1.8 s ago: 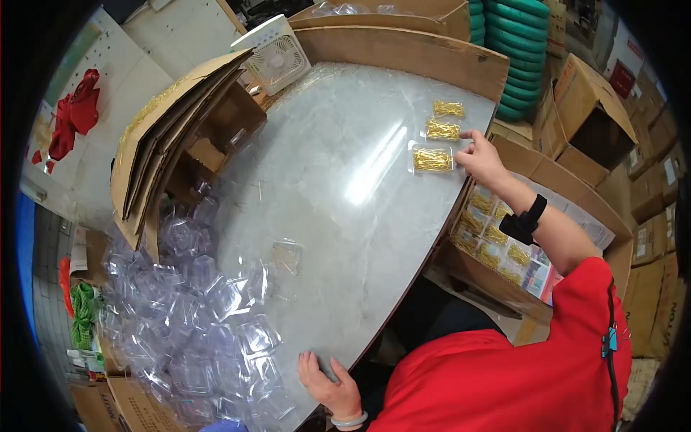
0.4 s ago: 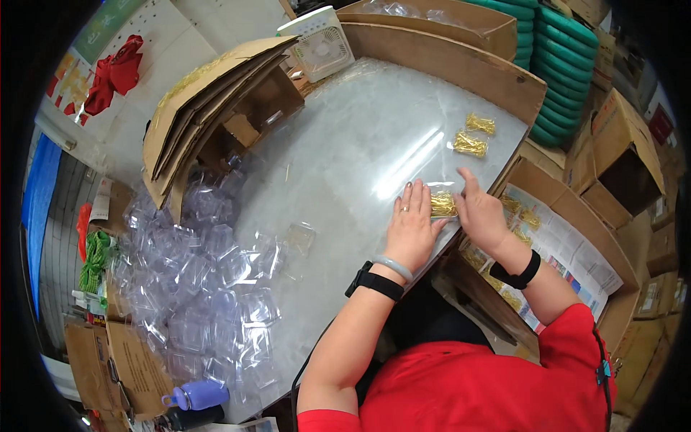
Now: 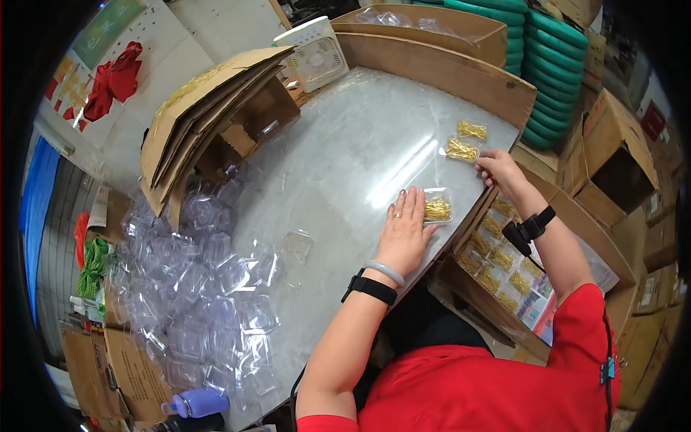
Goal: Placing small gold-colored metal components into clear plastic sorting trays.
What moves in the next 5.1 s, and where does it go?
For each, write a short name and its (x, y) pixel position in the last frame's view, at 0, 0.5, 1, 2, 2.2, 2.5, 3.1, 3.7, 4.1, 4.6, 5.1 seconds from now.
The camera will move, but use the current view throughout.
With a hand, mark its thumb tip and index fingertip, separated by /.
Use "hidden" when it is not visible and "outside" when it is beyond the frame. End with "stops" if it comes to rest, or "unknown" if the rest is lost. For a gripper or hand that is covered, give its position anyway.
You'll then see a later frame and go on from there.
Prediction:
clear tray filled with gold hooks: (435, 208) (432, 209) (435, 209) (434, 209) (468, 211) (542, 231) (537, 249) stops
clear tray filled with gold hooks: (462, 151) (426, 180) (426, 180) (434, 178) (472, 179) (551, 205) (548, 231) stops
left hand: (434, 227)/(416, 191) (428, 229)/(411, 191) (429, 226)/(423, 195) (426, 244)/(413, 202) (409, 272)/(393, 230) (333, 332)/(309, 302) (320, 347)/(297, 324) (323, 340)/(302, 317) (324, 340)/(305, 318) stops
right hand: (476, 162)/(475, 159) (444, 184)/(443, 187) (439, 188)/(446, 197) (447, 186)/(451, 197) (486, 190)/(488, 200) (559, 220)/(560, 226) (551, 245)/(551, 251) (550, 248)/(550, 253) (554, 245)/(552, 254) (535, 243)/(545, 225) (547, 232)/(552, 221)

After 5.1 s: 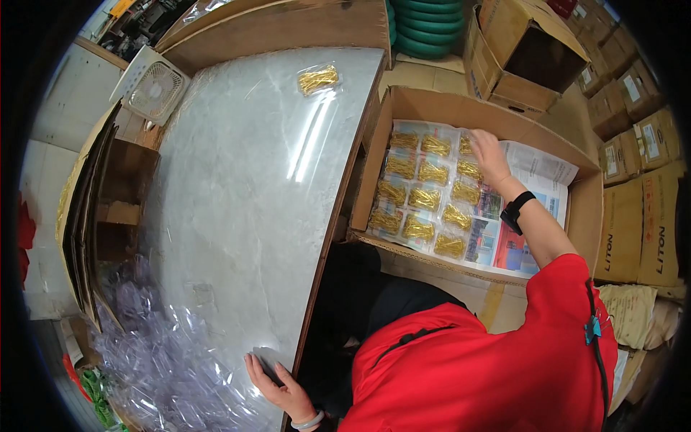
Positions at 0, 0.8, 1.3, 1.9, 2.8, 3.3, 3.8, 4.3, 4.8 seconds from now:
flat brown cardboard sheet: (73, 178) (73, 178) (73, 178) (73, 178) (73, 178) (73, 178) (73, 178) (84, 194) (83, 190)
empty clear plastic tray: (203, 296) (203, 296) (203, 296) (203, 296) (203, 296) (195, 302) (225, 317) stops
left hand: (275, 367)/(252, 357) (275, 367)/(255, 358) (275, 368)/(256, 357) (276, 369)/(258, 358) (288, 367)/(265, 357) (281, 384)/(266, 381) (283, 391)/(271, 393) (280, 392)/(274, 391) (279, 388)/(264, 389)
right hand: (470, 144)/(472, 129) (487, 154)/(491, 152) (482, 178)/(477, 182) (461, 231)/(455, 228) (371, 218)/(355, 190) (215, 293)/(194, 275) (98, 218)/(102, 214) (74, 195)/(76, 183) (72, 175)/(72, 163)

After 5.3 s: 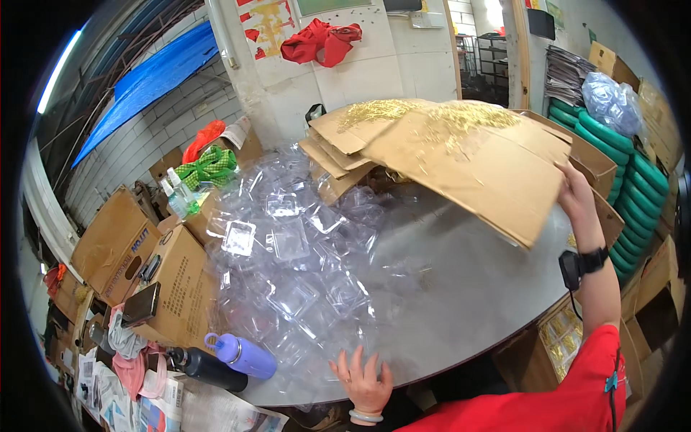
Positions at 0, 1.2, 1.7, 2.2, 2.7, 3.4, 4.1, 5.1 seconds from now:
flat brown cardboard sheet: (475, 162) (577, 252) (605, 232) (669, 280) (666, 295) (642, 307) (639, 318) (639, 318)
tangled bunch of gold hooks: (466, 119) (475, 220) stops
left hand: (385, 365)/(377, 357) (384, 360)/(374, 348) (373, 360)/(362, 350) (367, 356)/(346, 342) (371, 354)/(350, 340) (369, 355)/(345, 341) (367, 356)/(350, 343) (365, 362)/(347, 347)
right hand: (558, 162)/(550, 148) (635, 216)/(628, 197) (668, 215)/(665, 198) unknown

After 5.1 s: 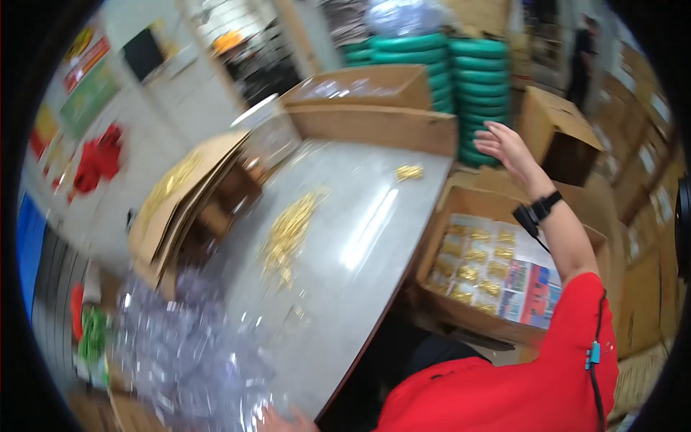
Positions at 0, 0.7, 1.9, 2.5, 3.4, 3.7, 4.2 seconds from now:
tangled bunch of gold hooks: (288, 232) (290, 242) (233, 236) (235, 229) (248, 204) (236, 217) (233, 221)
left hand: (292, 406)/(269, 405) (353, 370)/(325, 351) (252, 286)/(216, 263) (213, 237)/(206, 236) (256, 229)/(247, 229) (239, 236)/(226, 234) (221, 237)/(215, 235)
right hand: (493, 124)/(485, 122) (313, 231)/(286, 222) (247, 214)/(228, 213) (260, 257)/(256, 226) (267, 178)/(258, 171) (249, 205)/(239, 196) (238, 209)/(232, 202)

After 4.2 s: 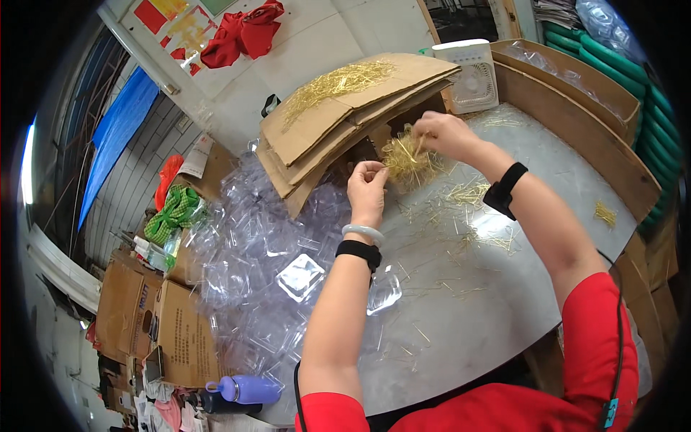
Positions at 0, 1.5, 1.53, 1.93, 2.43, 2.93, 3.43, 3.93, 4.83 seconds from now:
tangled bunch of gold hooks: (408, 158) (368, 188) (368, 183) (378, 175) (404, 154) (467, 120) (479, 135) (492, 118) (547, 153)
left hand: (388, 169)/(379, 163) (357, 191)/(355, 184) (355, 193)/(353, 186) (364, 186)/(354, 180) (395, 183)/(374, 145) (372, 226)/(359, 190) (282, 269)/(282, 256) (172, 283)/(174, 276) (466, 379)/(468, 364)
right hand: (421, 147)/(416, 136) (386, 180)/(387, 167) (386, 181)/(386, 171) (402, 153)/(398, 147) (411, 158)/(413, 140) (469, 128)/(469, 123) (481, 121)/(478, 123) (509, 107)/(496, 107) (538, 150)/(534, 152)

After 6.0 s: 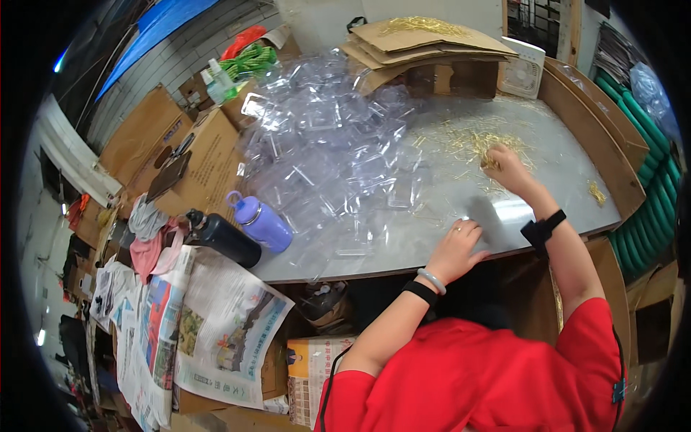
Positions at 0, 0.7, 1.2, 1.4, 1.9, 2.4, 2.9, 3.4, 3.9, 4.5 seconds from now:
tangled bunch of gold hooks: (491, 158) (498, 199) (490, 206) (489, 204) (492, 196) (511, 152) (521, 143) (473, 232) (474, 230) (472, 241)
left hand: (485, 253)/(479, 230) (480, 247)/(467, 220) (481, 250)/(461, 211) (475, 251)/(453, 210) (471, 255)/(452, 212) (475, 254)/(460, 216) (475, 254)/(459, 215) (472, 257)/(454, 210) (468, 253)/(461, 216) (471, 256)/(463, 225)
right hand: (487, 169)/(487, 161) (489, 216)/(494, 202) (490, 223)/(491, 207) (484, 222)/(491, 197) (495, 198)/(498, 191) (514, 148)/(516, 145) (519, 146)/(520, 140) (479, 250)/(478, 225) (484, 239)/(485, 210) (487, 234)/(484, 218)

